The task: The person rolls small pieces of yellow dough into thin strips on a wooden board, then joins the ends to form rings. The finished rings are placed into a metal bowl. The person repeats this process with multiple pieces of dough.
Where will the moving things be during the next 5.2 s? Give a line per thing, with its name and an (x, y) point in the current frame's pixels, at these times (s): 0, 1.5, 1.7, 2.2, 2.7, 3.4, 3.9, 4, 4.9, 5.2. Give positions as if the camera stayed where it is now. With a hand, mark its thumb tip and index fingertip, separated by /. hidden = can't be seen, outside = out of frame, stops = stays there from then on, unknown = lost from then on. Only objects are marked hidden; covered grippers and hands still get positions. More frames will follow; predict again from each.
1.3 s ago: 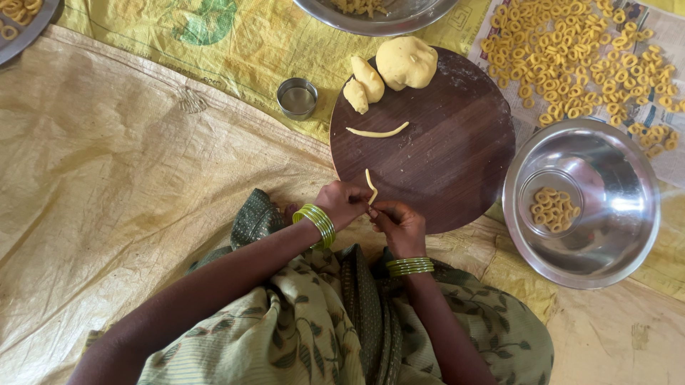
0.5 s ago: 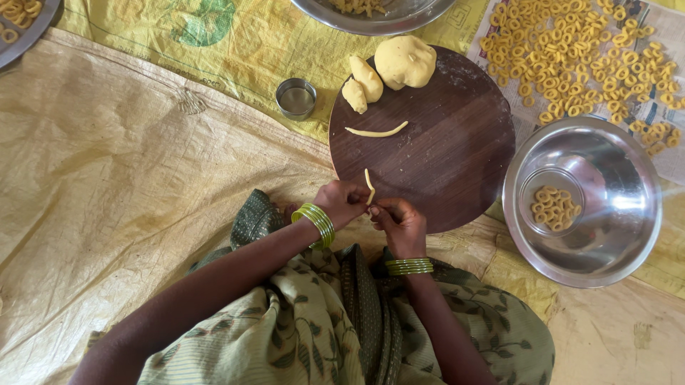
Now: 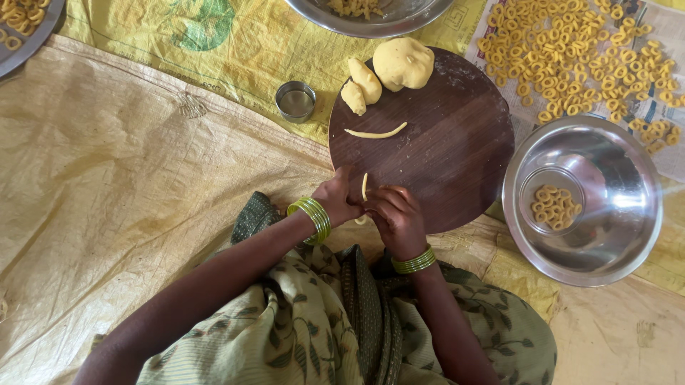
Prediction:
yellow dough strip shaped into a ring: (362, 217) (362, 214) (363, 215) (361, 210) (363, 207) (418, 182) (455, 165) stops
yellow dough strip shaped into a ring: hidden (397, 156) (397, 156) (397, 156) (397, 156) (397, 156) (392, 161) (361, 195) (374, 205) (373, 210)
left hand: (364, 213)/(350, 167) (358, 218)/(349, 190) (358, 217)/(350, 191) (354, 205)/(347, 181) (357, 209)/(336, 162) (362, 202)/(359, 173) (360, 192)/(368, 208) (355, 189)/(372, 204) (372, 206)/(373, 194) (367, 210)/(368, 181)
right hand: (365, 212)/(366, 203) (366, 216)/(370, 200) (366, 218)/(368, 204) (369, 214)/(367, 205) (369, 212)/(368, 201) (448, 180)/(447, 168) (378, 173)/(379, 167) (374, 194)/(373, 188) (380, 220)/(376, 211) (379, 219)/(375, 213)

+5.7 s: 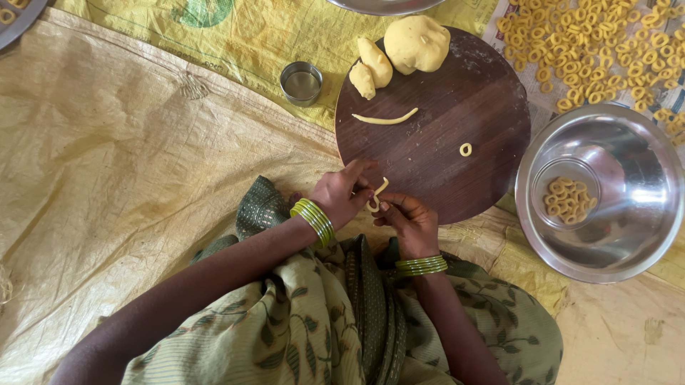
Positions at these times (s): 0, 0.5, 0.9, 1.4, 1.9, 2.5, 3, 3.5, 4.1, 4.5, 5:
yellow dough strip shaped into a ring: (376, 197) (376, 199) (374, 201) (372, 202) (366, 202) (372, 191) (367, 207) (367, 201) (370, 194) (474, 159) (474, 159)
short yellow dough scrap: hidden hidden hidden hidden hidden (393, 167) (393, 167) (393, 167) (393, 167) (393, 167) (374, 180)
left hand: (370, 193)/(375, 162) (369, 195)/(371, 159) (369, 196)/(372, 159) (368, 202)/(371, 156) (363, 198)/(360, 148) (367, 194)/(347, 158) (361, 208)/(359, 178) (360, 200)/(357, 167) (363, 195)/(355, 146) (362, 192)/(364, 164) (366, 202)/(375, 201)
right hand: (385, 203)/(380, 197) (383, 204)/(383, 196) (383, 203)/(383, 194) (387, 197)/(385, 189) (387, 192)/(384, 192) (377, 194)/(376, 181) (370, 209)/(370, 182) (372, 206)/(370, 189) (377, 198)/(375, 189) (439, 167)/(441, 158) (381, 180)/(380, 174)

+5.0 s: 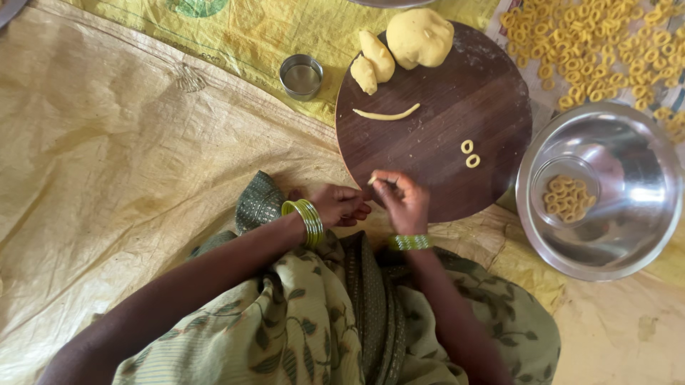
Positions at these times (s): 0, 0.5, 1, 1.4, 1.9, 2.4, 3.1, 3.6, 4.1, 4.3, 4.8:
yellow dough strip shaped into a ring: (472, 161) (472, 161) (472, 161) (472, 161) (472, 161) (472, 161) (466, 161) (478, 166) (584, 233) (572, 237) (561, 231)
left hand: (363, 202)/(371, 200) (359, 186)/(365, 187) (361, 190)/(367, 179) (379, 200)/(377, 185) (362, 70)/(363, 64) (365, 90)/(370, 64) (341, 155)/(359, 144) (319, 213)/(332, 188) (300, 207)/(307, 190) (296, 212)/(304, 193) (294, 211)/(302, 194)
right hand: (378, 180)/(378, 173) (375, 192)/(376, 183) (371, 195)/(371, 189) (380, 191)/(377, 188) (413, 207)/(409, 201) (439, 198)/(441, 189) (473, 161)/(474, 153) (481, 169)/(486, 161) (585, 234)/(598, 231) (575, 236)/(585, 230) (563, 230)/(571, 227)

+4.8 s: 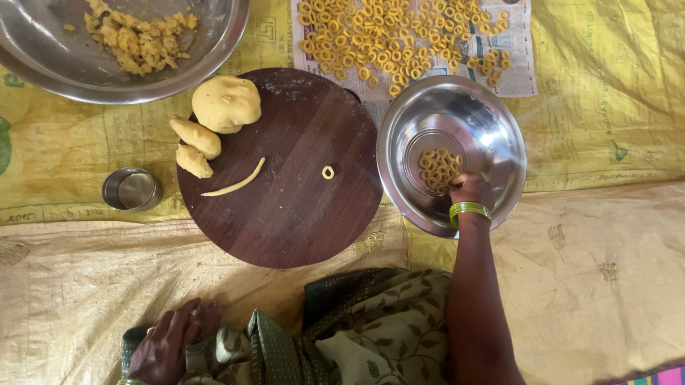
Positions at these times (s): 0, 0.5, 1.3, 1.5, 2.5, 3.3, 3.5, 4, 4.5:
yellow dough strip shaped into a ring: (327, 172) (327, 172) (352, 166) (480, 157) (460, 151) hidden hidden hidden hidden
long yellow dough strip: (238, 184) (238, 184) (238, 184) (238, 184) (238, 184) (234, 183) (235, 187) (278, 200) (282, 221)
left hand: (194, 325)/(195, 300) (199, 325)/(198, 301) (197, 323)/(196, 299) (197, 324)/(196, 300) (198, 328)/(193, 304) (227, 324)/(223, 303) stops
right hand: (449, 188)/(454, 182) (434, 164)/(436, 157) (360, 168)/(362, 162) (482, 152)/(488, 146) (465, 147)/(467, 145) (249, 179)/(246, 169) (254, 186)/(255, 179) (321, 190)/(321, 173) (288, 274)/(292, 218)

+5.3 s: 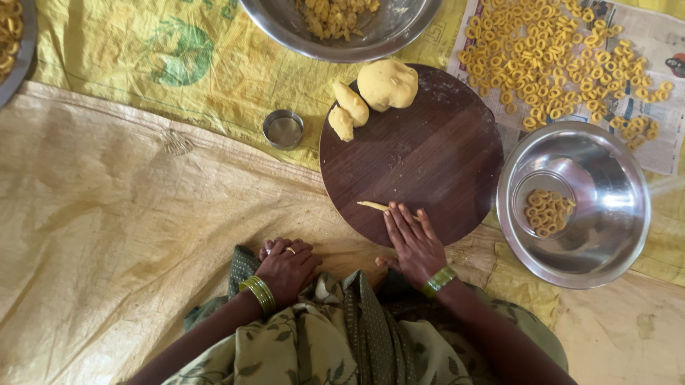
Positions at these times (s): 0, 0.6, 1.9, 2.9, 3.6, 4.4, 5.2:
long yellow dough strip: (387, 209) (381, 209) (391, 190) (413, 190) (394, 198) (408, 189) (413, 185)
right hand: (380, 257)/(391, 210) (371, 264)/(379, 213) (350, 229)/(369, 179) (434, 216)/(438, 215) (367, 234)/(390, 189) (377, 202)/(410, 165) (388, 183)/(421, 148)

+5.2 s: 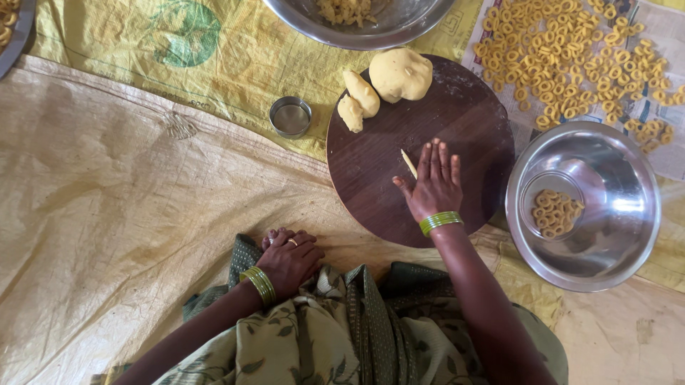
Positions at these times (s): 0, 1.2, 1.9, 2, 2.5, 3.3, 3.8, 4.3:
long yellow dough strip: (418, 179) (413, 174) (400, 174) (402, 174) (409, 173) (391, 179) (402, 177) (400, 179)
right hand: (394, 175)/(428, 141) (384, 173)/(414, 138) (368, 183)/(390, 144) (353, 196)/(374, 153) (400, 172)/(431, 134) (354, 210)/(377, 163) (377, 199)/(406, 158) (376, 202)/(403, 163)

